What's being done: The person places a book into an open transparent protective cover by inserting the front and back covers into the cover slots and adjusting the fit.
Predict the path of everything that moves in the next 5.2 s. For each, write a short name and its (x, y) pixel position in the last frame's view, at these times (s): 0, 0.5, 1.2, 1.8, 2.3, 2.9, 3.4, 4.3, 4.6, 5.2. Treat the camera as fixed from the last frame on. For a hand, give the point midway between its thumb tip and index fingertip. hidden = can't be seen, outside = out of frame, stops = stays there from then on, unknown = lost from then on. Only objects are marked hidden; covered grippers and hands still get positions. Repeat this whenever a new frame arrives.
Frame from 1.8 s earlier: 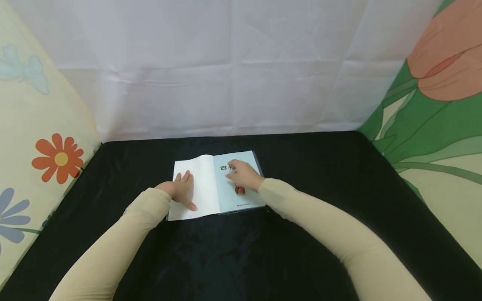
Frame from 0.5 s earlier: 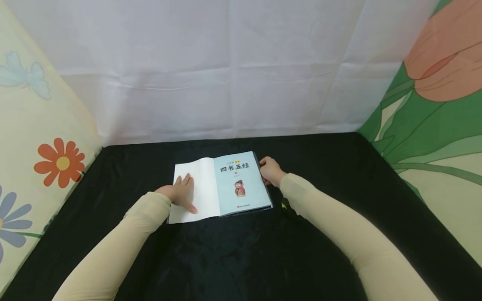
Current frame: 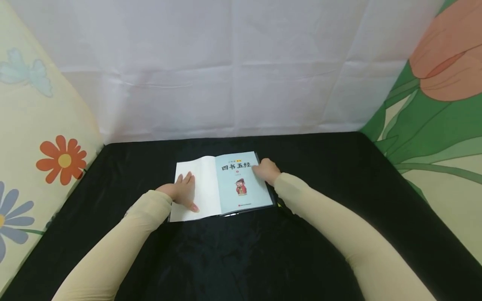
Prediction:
left hand: (206, 193) (206, 193) (206, 193) (207, 187) (224, 160) (231, 157) (222, 159) (192, 171) (187, 176) (181, 179)
right hand: (267, 168) (265, 168) (262, 151) (243, 145) (232, 148) (225, 153) (237, 154) (259, 174) (260, 178) (260, 181)

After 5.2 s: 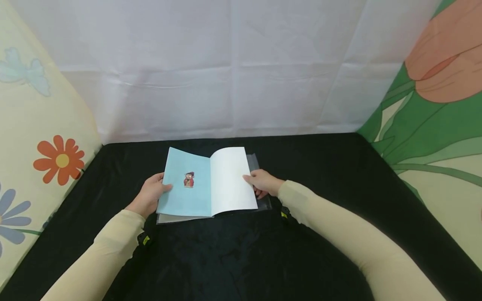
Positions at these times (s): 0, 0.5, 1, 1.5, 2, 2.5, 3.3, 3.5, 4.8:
left hand: (178, 179) (175, 182) (176, 182) (211, 176) (241, 177) (252, 185) (239, 185) (236, 186) (234, 191)

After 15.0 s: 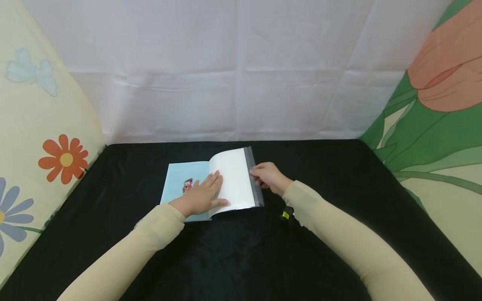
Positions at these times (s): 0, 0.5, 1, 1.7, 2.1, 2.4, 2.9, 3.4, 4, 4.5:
blue paperback book: (210, 187) (209, 186) (204, 186) (197, 186) (193, 187) (190, 185) (187, 187) (185, 189) stops
transparent book cover: (214, 188) (212, 187) (206, 187) (198, 186) (193, 187) (190, 185) (187, 187) (185, 189) stops
left hand: (235, 189) (230, 181) (226, 170) unknown
right hand: (260, 172) (257, 161) (247, 158) (227, 172) (214, 187) (207, 195) (206, 203) (208, 211) (224, 200) (231, 194)

